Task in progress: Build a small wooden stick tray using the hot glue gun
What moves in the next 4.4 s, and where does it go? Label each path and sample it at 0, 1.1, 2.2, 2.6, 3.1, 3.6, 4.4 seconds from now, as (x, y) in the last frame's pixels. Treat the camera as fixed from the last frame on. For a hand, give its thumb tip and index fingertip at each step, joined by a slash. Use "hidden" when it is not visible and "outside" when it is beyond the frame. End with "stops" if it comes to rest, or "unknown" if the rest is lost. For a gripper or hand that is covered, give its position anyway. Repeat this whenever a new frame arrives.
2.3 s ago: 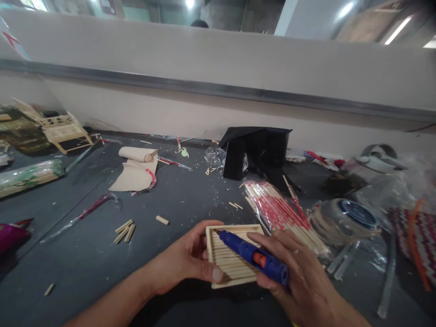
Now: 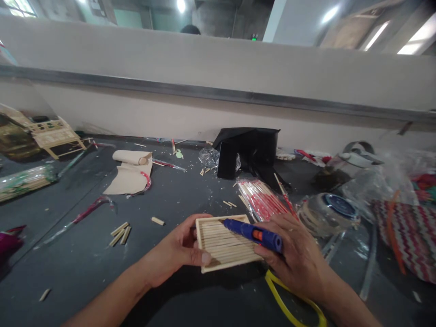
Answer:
wooden stick tray: (228, 243) (226, 242) (224, 240) (224, 238) (224, 236) (223, 234) (222, 232)
blue hot glue gun: (254, 234) (252, 239) (253, 238) (254, 235) (257, 233) (261, 229) (263, 225)
left hand: (212, 261)/(214, 221) (213, 261)/(213, 220) (211, 259)/(212, 218) (210, 255)/(210, 217) (210, 253)/(211, 216) (210, 248)/(211, 214) (209, 246)/(210, 213)
right hand: (257, 246)/(255, 230) (250, 250)/(252, 242) (248, 248)/(257, 241) (251, 246)/(259, 237) (255, 243)/(265, 237) (257, 238)/(270, 235) (258, 232)/(272, 231)

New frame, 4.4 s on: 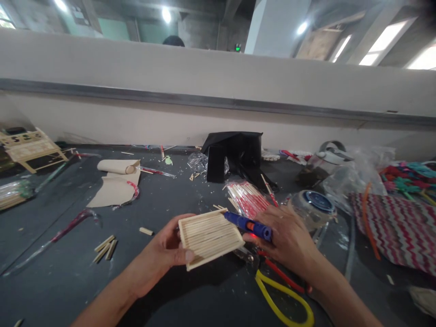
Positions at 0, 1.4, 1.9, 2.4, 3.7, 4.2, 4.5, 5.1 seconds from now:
wooden stick tray: (209, 237) (213, 244) (213, 244) (212, 241) (209, 236) (214, 238) (231, 281) (222, 290)
blue hot glue gun: (249, 226) (237, 241) (238, 240) (243, 234) (263, 217) (262, 207) (255, 211) (252, 216)
left hand: (195, 252)/(198, 219) (199, 264)/(200, 224) (200, 265)/(200, 224) (197, 258)/(198, 221) (194, 248)/(195, 219) (207, 268)/(194, 225) (173, 237)/(220, 253) (191, 256)/(218, 251)
right hand: (244, 234)/(258, 232) (231, 260)/(238, 244) (233, 258)/(243, 244) (238, 245)/(249, 236) (251, 224)/(256, 219) (244, 215)/(247, 216) (242, 226)/(241, 222) (241, 223)/(233, 223)

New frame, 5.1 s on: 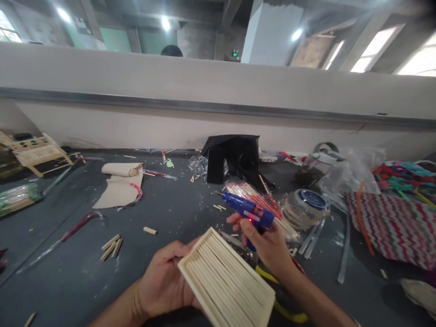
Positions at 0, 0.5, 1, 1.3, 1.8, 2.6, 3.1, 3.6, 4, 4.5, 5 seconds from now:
wooden stick tray: (223, 280) (209, 243) (212, 249) (213, 252) (214, 254) (212, 249) (210, 247) (209, 245) (208, 243) (207, 241) (206, 239)
blue hot glue gun: (250, 213) (243, 241) (224, 252) (224, 252) (224, 254) (228, 251) (230, 247) (233, 244) (234, 242) (238, 239) (240, 236)
left hand: (194, 250)/(219, 245) (186, 239)/(194, 214) (192, 249)/(198, 218) (194, 255)/(200, 221) (196, 257)/(201, 223) (193, 253)/(198, 218) (192, 250)/(197, 217) (190, 249)/(194, 217) (190, 246)/(193, 219) (188, 243)/(191, 217) (187, 241)/(191, 215)
right hand: (240, 220)/(233, 221) (240, 265)/(233, 237) (218, 290)/(224, 254) (215, 278)/(223, 252) (216, 273)/(227, 254) (221, 262)/(234, 252) (225, 261)/(238, 251) (228, 263)/(244, 248) (231, 261)/(245, 246) (232, 254)/(248, 244) (235, 252)/(250, 240)

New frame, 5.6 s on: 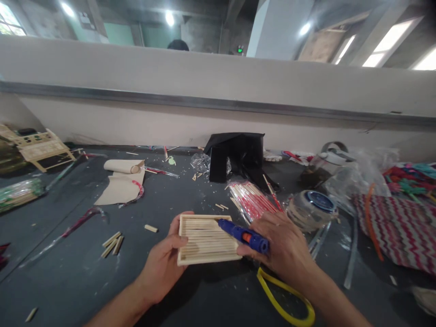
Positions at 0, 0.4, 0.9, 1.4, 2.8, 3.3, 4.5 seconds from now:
blue hot glue gun: (245, 236) (246, 234) (248, 234) (249, 233) (273, 223) (271, 223) (274, 212)
left hand: (187, 239)/(191, 214) (186, 238)/(190, 213) (184, 235)/(190, 212) (183, 235)/(189, 211) (176, 228)/(184, 205) (175, 227)/(186, 205) (180, 218)/(200, 214)
right hand: (238, 251)/(255, 241) (240, 246)/(257, 240) (241, 246)/(259, 239) (242, 243)/(258, 235) (270, 235)/(257, 229) (268, 234)/(258, 229) (263, 217)/(265, 213)

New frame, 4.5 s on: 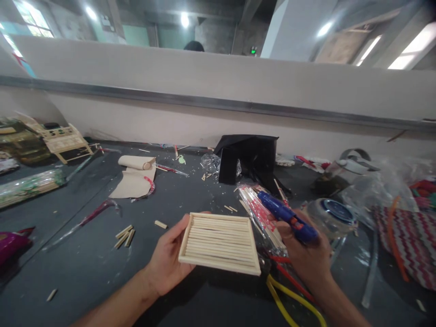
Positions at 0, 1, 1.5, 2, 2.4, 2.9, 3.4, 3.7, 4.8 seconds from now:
wooden stick tray: (219, 243) (208, 222) (214, 210) (235, 214) (223, 228) (233, 223) (244, 215) (254, 215) (236, 176)
blue hot glue gun: (287, 218) (331, 201) (341, 210) stops
left hand: (191, 216)/(211, 214) (181, 206)/(194, 195) (187, 197)/(203, 191) (199, 199)/(213, 192) (191, 199)/(225, 202) (193, 196)/(214, 195) (211, 171)/(233, 172) (228, 178)/(240, 171) (212, 163)/(210, 152)
right hand: (276, 223)/(278, 218) (314, 205)/(331, 199) (358, 226)/(363, 193) (259, 220)/(247, 222) (258, 238)/(245, 223) (266, 214)/(255, 228) (275, 177)/(251, 194) (269, 168)/(249, 181) (254, 183)/(241, 194)

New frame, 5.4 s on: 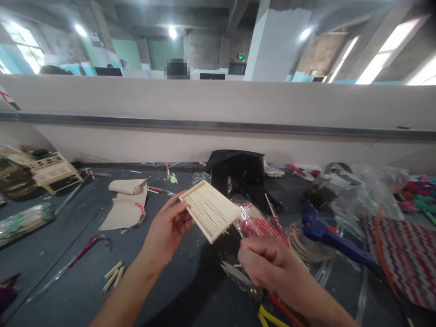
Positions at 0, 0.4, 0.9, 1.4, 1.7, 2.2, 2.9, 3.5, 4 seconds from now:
wooden stick tray: (210, 210) (212, 215) (211, 207) (220, 232) (226, 239) (230, 247) (234, 255) (235, 259) (216, 217)
left hand: (189, 202)/(190, 191) (189, 203)/(192, 191) (188, 200)/(187, 190) (198, 210)/(199, 198) (205, 215)/(207, 201) (208, 218)/(212, 206) (212, 224)/(217, 211) (213, 225)/(218, 212) (197, 209)/(194, 198)
right hand: (238, 251)/(262, 284) (326, 211)/(325, 248) (236, 227)/(235, 238) (273, 205)/(269, 217) (245, 220)/(243, 219) (274, 203)/(268, 217) (274, 199)/(278, 221) (264, 204)/(265, 220) (252, 207)/(246, 216)

